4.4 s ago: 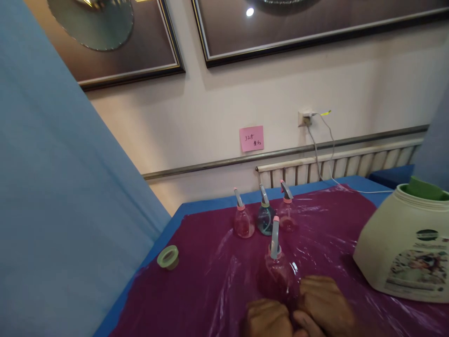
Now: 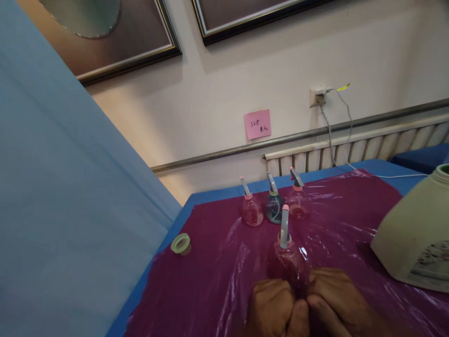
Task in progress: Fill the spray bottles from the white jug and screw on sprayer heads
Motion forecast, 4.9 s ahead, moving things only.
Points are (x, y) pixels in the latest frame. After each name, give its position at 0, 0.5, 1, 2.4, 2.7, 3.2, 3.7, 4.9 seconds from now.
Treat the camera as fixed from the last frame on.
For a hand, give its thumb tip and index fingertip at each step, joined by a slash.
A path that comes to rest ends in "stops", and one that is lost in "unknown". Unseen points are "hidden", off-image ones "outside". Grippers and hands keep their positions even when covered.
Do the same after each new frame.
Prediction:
clear pink spray bottle: (289, 262) (289, 262) (289, 262) (295, 258) (292, 255) (295, 257) (296, 255) (295, 259)
left hand: (300, 308)/(290, 327) (301, 302)/(296, 327) (287, 273)/(282, 307) (296, 264)/(281, 233) (291, 258)/(280, 230) (293, 243)/(281, 233) (289, 235)/(271, 229) unknown
right hand: (310, 301)/(314, 322) (308, 295)/(321, 316) (312, 271)/(332, 300) (298, 262)/(292, 231) (292, 264)/(286, 233) (290, 266)/(282, 238) (286, 267)/(283, 238) (289, 271)/(287, 239)

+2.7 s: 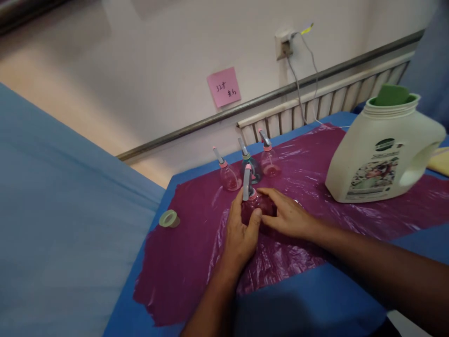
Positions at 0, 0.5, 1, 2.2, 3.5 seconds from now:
grey and pink sprayer head: (248, 183) (245, 185) (243, 183) hidden (169, 267)
left hand: (256, 208)/(247, 189) (257, 197)/(248, 192) (253, 191)/(238, 190) unknown

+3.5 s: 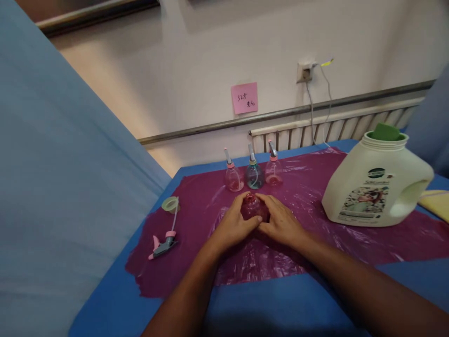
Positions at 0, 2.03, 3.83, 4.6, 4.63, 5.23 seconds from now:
white jug with green spout: (374, 183) (377, 182) (334, 189) (338, 187) stops
right hand: (256, 221)/(253, 197) (403, 185)/(406, 183) (338, 167)/(344, 166) (339, 161)/(342, 158) (339, 161)/(342, 158) (341, 159)/(348, 158)

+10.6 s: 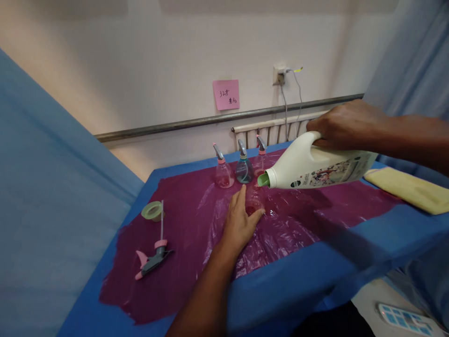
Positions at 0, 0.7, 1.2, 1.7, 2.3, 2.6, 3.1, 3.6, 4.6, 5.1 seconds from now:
white jug with green spout: (318, 163) (318, 163) (318, 163) (317, 163) (317, 164) (317, 163) (317, 164) (315, 170) (333, 157) (331, 160)
right hand: (314, 142)/(316, 139) (314, 141)/(316, 139) (314, 142)/(316, 140) (314, 142)/(316, 140) (315, 141)/(317, 140) (314, 141)/(317, 140) (316, 141)/(316, 139) (317, 149)/(319, 149) (330, 152)/(332, 156) unknown

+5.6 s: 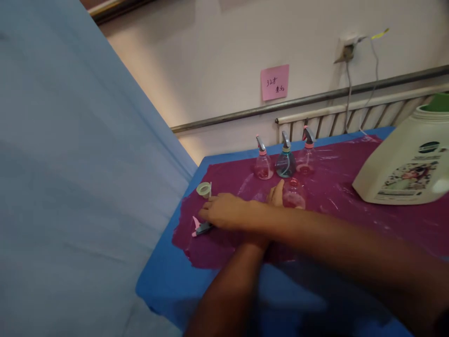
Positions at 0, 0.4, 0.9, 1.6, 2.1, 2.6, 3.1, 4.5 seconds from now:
grey and pink sprayer head: (203, 227) (204, 224) (251, 128) (290, 151) (293, 165) (291, 167) (295, 166) (296, 167)
left hand: (297, 209)/(283, 180) (300, 210)/(283, 179) (299, 205)/(288, 180) (298, 206)/(283, 178) (298, 206)/(287, 178) (299, 205)/(288, 176) (301, 203)/(287, 174) (299, 205)/(292, 172)
right hand: (209, 220)/(208, 225) (210, 220)/(212, 224) (254, 147)/(251, 137) (292, 162)/(291, 157) (295, 176)/(293, 162) (294, 180)/(289, 169) (289, 182)/(294, 167) (293, 182)/(295, 158)

